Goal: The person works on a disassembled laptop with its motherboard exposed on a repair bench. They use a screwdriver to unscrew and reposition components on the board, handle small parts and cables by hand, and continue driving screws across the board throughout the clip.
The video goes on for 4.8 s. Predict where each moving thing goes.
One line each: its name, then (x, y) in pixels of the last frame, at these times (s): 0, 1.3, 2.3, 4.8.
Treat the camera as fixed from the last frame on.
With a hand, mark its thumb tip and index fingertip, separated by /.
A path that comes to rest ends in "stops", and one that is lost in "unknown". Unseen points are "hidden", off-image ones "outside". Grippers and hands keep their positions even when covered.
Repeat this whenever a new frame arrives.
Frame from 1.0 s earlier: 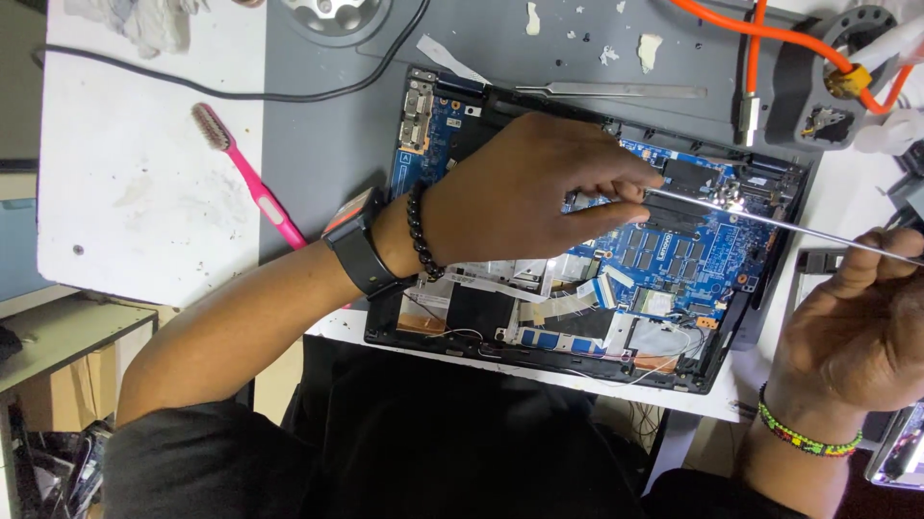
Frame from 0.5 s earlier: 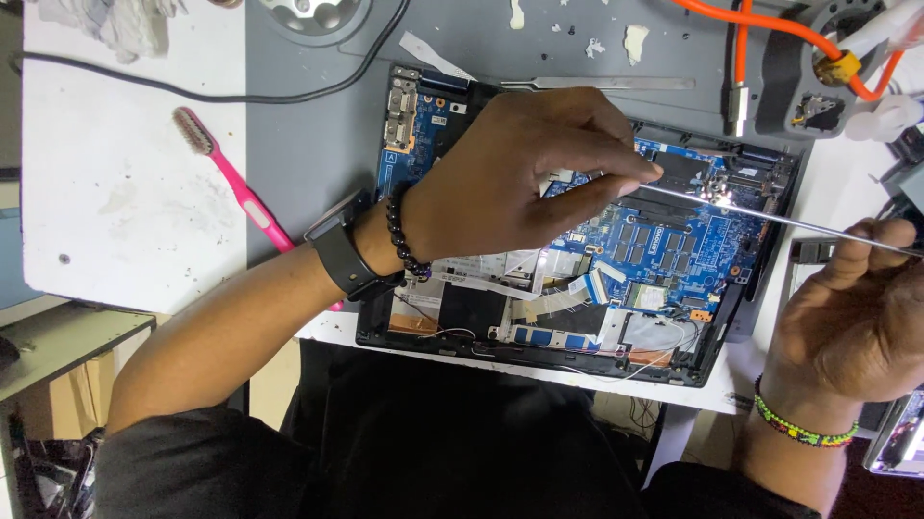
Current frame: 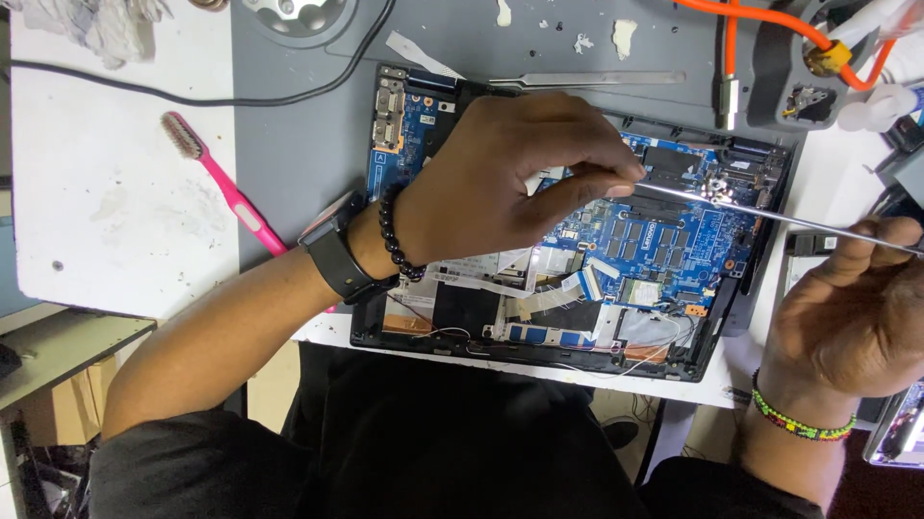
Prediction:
long thin metal screwdriver: (798, 222) (803, 226) (788, 249) (800, 225)
left hand: (625, 184)/(637, 176) (629, 193)/(638, 176) (600, 163)/(614, 170) (603, 258)/(572, 230)
right hand: (910, 284)/outside (899, 267)/outside (897, 317)/(914, 302) (912, 217)/(878, 223)

